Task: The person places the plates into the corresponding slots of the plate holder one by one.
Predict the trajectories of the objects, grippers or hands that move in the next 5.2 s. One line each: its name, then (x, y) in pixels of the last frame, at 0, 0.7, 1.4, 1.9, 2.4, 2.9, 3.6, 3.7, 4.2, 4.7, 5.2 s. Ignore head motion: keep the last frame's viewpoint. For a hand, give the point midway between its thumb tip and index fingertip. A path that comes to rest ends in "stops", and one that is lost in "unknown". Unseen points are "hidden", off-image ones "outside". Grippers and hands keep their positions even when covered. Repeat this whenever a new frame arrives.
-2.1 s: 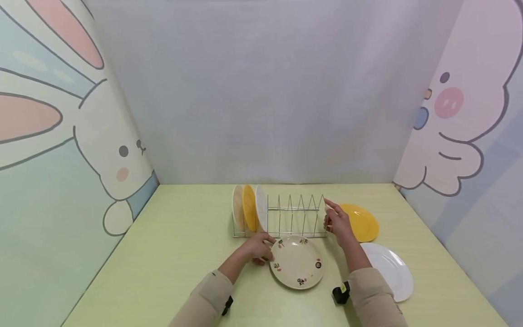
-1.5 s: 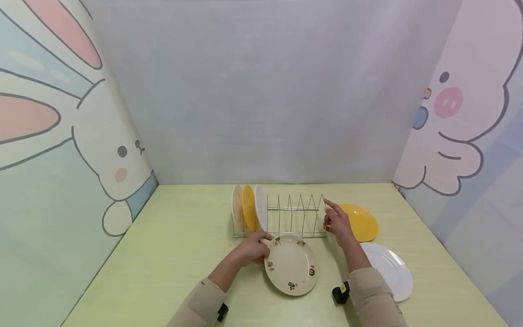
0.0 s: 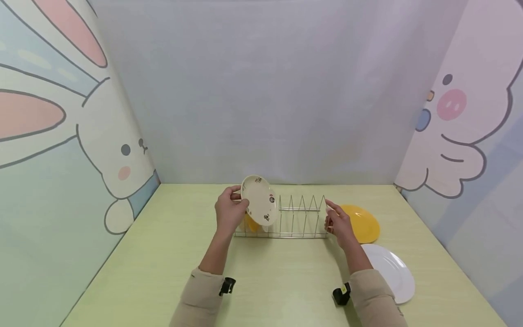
beige patterned plate: (259, 201) (273, 204) (274, 206) stops
left hand: (243, 195) (266, 199) (274, 203) (275, 205) (267, 211) (247, 214) (225, 219) (227, 219) (233, 215) stops
right hand: (329, 206) (330, 206) (330, 206) (329, 206) (334, 216) (341, 230) (353, 254) (354, 259) (357, 273) (358, 273) (362, 269)

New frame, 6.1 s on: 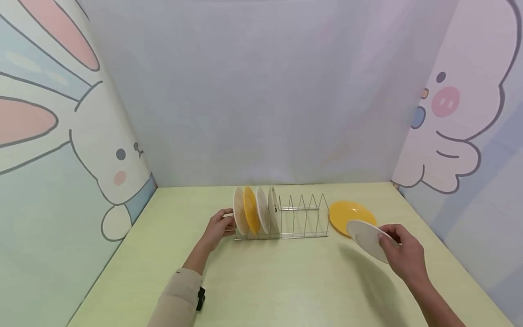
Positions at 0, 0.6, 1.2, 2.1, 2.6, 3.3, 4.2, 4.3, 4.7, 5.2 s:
white plate: (372, 242) (364, 238) (338, 216) (303, 194) (291, 196) (286, 208) stops
right hand: (385, 235) (381, 230) (358, 213) (319, 192) (302, 199) (288, 211) (292, 221) (295, 222) (298, 233) (312, 238)

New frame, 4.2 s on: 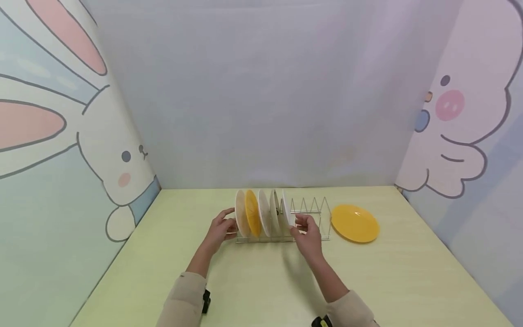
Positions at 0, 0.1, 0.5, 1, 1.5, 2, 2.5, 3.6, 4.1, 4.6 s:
yellow plate: (355, 223) (355, 223) (355, 223) (355, 223) (355, 223) (355, 223) (355, 222) (355, 218) (360, 213) (343, 202)
right hand: (294, 224) (296, 225) (299, 236) (313, 241) (333, 237) (342, 233) (345, 237) (365, 214) (374, 210) (359, 203)

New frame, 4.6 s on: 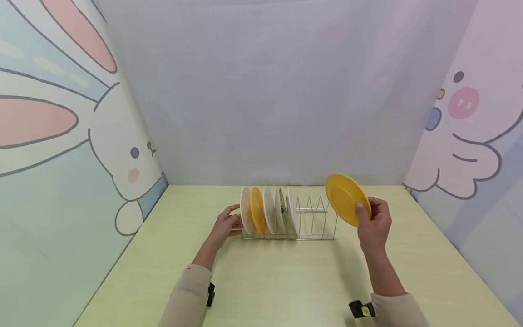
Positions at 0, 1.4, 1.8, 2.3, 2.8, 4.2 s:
yellow plate: (348, 201) (298, 209) (298, 209) (295, 216) stops
right hand: (365, 202) (305, 216) (305, 218) (338, 206) (333, 212) (335, 208)

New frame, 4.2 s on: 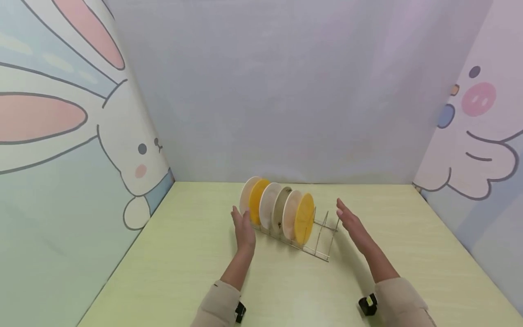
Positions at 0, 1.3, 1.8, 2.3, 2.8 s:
left hand: (238, 209) (242, 198) (256, 213) (259, 217) (263, 209)
right hand: (341, 207) (335, 227) (320, 204) (313, 207) (317, 215)

